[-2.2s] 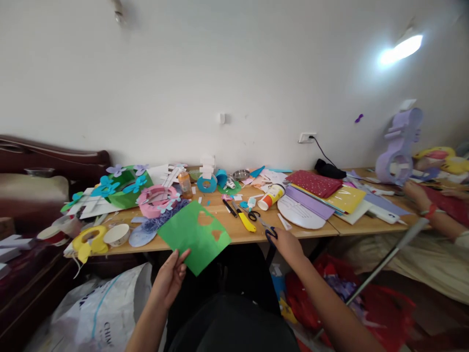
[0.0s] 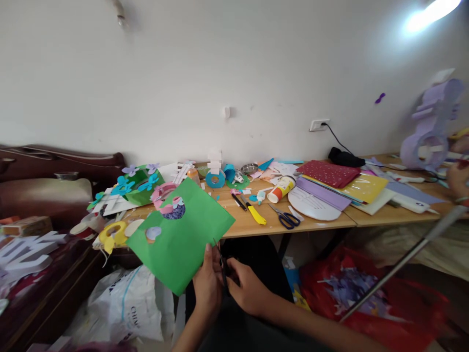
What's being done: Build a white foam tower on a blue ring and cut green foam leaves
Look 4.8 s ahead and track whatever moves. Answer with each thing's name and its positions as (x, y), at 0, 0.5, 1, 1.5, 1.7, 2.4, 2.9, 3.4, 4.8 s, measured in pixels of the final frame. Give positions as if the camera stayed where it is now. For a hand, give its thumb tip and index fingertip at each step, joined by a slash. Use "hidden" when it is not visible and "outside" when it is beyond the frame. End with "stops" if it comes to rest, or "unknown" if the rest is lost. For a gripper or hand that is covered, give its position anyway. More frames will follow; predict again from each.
green foam sheet with cut-out holes: (182, 235) (184, 233) (189, 233) (195, 234) (194, 236) (205, 240) (210, 235) (211, 234) (213, 220)
small black-handled scissors: (223, 264) (228, 263) (232, 261) (234, 262) (235, 260) (239, 259) (241, 260) (243, 258) (248, 250)
left hand: (209, 247)/(206, 238) (212, 247)/(210, 236) (217, 248)/(212, 237) (223, 240)/(220, 238) (223, 242)/(222, 236) (228, 242)/(230, 236) (228, 242)/(226, 234) (226, 240)/(224, 232) (224, 238)/(216, 226)
right hand: (226, 279)/(225, 278) (228, 273)/(228, 274) (231, 270)/(230, 273) (234, 270)/(232, 272) (236, 270)/(233, 270) (238, 266)/(235, 267) (240, 262)/(238, 267) (239, 262)/(240, 268) (246, 261)/(245, 265)

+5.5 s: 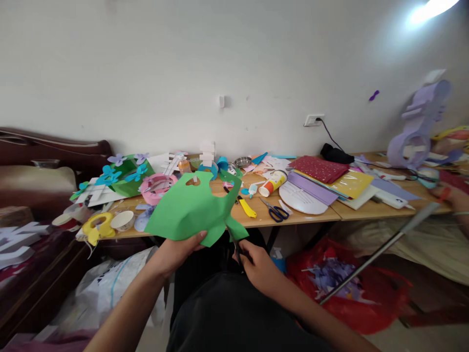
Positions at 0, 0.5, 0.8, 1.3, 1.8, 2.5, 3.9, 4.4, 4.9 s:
green foam sheet with cut-out holes: (198, 208) (197, 204) (198, 206) (218, 195) (223, 201) (228, 202) (243, 201) (245, 205) (255, 211)
left hand: (206, 231)/(203, 215) (203, 232)/(204, 217) (203, 231)/(205, 216) (218, 221)/(216, 214) (221, 226)/(220, 224) (222, 226)/(221, 225) (219, 228)/(218, 234) (221, 233)/(219, 239) (212, 223)/(215, 222)
right hand: (239, 256)/(237, 260) (245, 257)/(247, 261) (248, 254)/(247, 257) (247, 251)/(244, 253) (248, 254)/(244, 254) (248, 252)/(245, 255) (247, 252)/(241, 249) (248, 255)/(241, 254) (250, 254)/(242, 252)

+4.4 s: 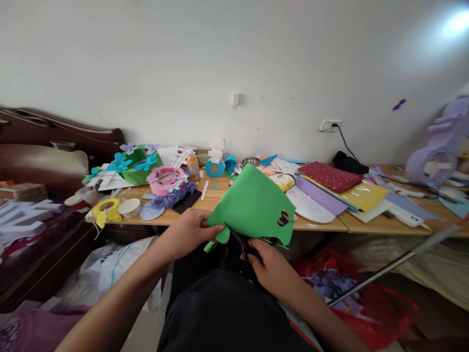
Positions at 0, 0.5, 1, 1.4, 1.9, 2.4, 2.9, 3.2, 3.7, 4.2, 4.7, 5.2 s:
green foam sheet with cut-out holes: (253, 204) (264, 211) (266, 218) (227, 204) (220, 216) (219, 211) (218, 215) (215, 209) (223, 214) (224, 211) (225, 214) (232, 213)
small black-handled scissors: (243, 245) (244, 245) (245, 245) (246, 258) (239, 264) (240, 262) (240, 259) stops
left hand: (226, 229)/(223, 235) (219, 218)/(221, 218) (220, 225)/(215, 229) (218, 215)/(213, 213) (218, 226)/(225, 227) (228, 233)/(225, 234) (233, 234)/(231, 232) (232, 234)/(231, 231) (229, 232)/(226, 224) (235, 235)/(234, 235) (235, 240)/(234, 242) (232, 238)/(235, 240)
right hand: (250, 255)/(243, 253) (252, 254)/(244, 251) (254, 254)/(250, 255) (252, 277)/(254, 281) (242, 276)/(245, 281) (244, 274)/(244, 277) (242, 271)/(244, 276) (243, 273)/(244, 275) (241, 272)/(242, 275) (241, 270)/(236, 267) (243, 269)/(240, 269) (245, 271)/(240, 266)

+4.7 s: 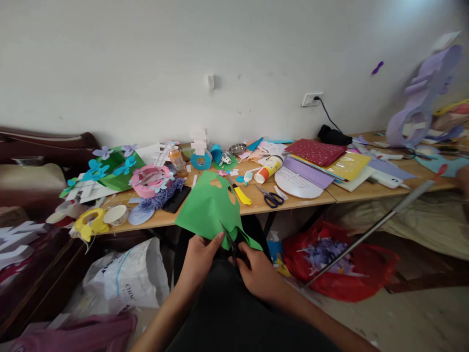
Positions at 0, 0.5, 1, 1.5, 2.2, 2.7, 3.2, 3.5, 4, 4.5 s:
green foam sheet with cut-out holes: (211, 208) (216, 206) (222, 207) (222, 207) (230, 213) (238, 209) (245, 213) (245, 215) (248, 209) (260, 228)
small black-handled scissors: (234, 246) (233, 248) (234, 249) (235, 249) (237, 252) (241, 248) (242, 251) (243, 251) (243, 246) (245, 250)
left hand: (223, 232)/(223, 234) (219, 232)/(224, 233) (217, 232)/(221, 236) (215, 230)/(219, 236) (217, 240)/(224, 242) (222, 234)/(226, 233) (224, 240)/(227, 238) (225, 240)/(228, 240) (229, 233)/(229, 242) (227, 244)/(225, 251)
right hand: (236, 259)/(233, 259) (238, 260)/(233, 256) (240, 261)/(236, 259) (237, 264)/(234, 258) (242, 266)/(237, 265) (245, 262)/(242, 262) (247, 261)/(244, 261) (248, 260)/(243, 257) (250, 255)/(244, 253) (251, 256)/(244, 251)

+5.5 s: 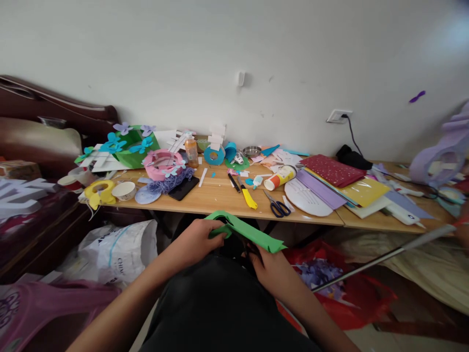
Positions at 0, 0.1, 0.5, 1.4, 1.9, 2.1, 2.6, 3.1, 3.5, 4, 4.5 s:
green foam sheet with cut-out holes: (245, 230) (245, 228) (246, 230) (245, 235) (246, 237) (245, 236) (240, 232) (218, 243) stops
small black-handled scissors: (246, 247) (245, 245) (244, 246) (241, 251) (241, 250) (239, 247) (235, 243) (232, 243) (232, 244) stops
left hand: (224, 237)/(224, 244) (227, 234)/(227, 239) (231, 229)/(226, 238) (228, 234)/(225, 239) (228, 239)/(226, 245) (228, 239)/(226, 244) (224, 234)/(221, 238) (224, 234)/(222, 240) (223, 236)/(222, 241) (222, 236)/(222, 243) (222, 238)/(225, 234)
right hand: (252, 254)/(244, 242) (252, 251)/(245, 238) (250, 253)/(242, 238) (245, 254)/(237, 237) (246, 257)/(238, 249) (245, 256)/(238, 251) (238, 252)/(233, 244) (239, 256)/(240, 256) (239, 257)/(240, 258) stops

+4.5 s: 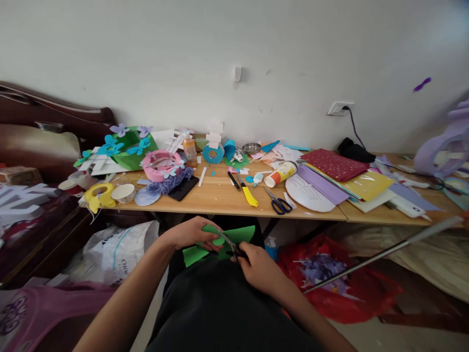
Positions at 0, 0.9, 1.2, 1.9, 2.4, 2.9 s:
green foam sheet with cut-out holes: (218, 243) (217, 250) (211, 244) (241, 186) stops
small black-handled scissors: (232, 246) (238, 257) (237, 248) (246, 197) (225, 194) (216, 198)
green foam leaf cutout: (215, 236) (203, 243) (191, 233) (207, 208) (209, 197) (210, 196)
left hand: (222, 239)/(225, 234) (210, 240)/(210, 245) (192, 230)/(190, 243) (207, 203)/(211, 203) (212, 200)/(202, 208) (210, 196)/(204, 197)
right hand: (239, 258)/(241, 261) (239, 260)/(230, 247) (246, 248)/(238, 244) (245, 198)/(242, 192) (219, 193)/(223, 192) (215, 200)/(212, 196)

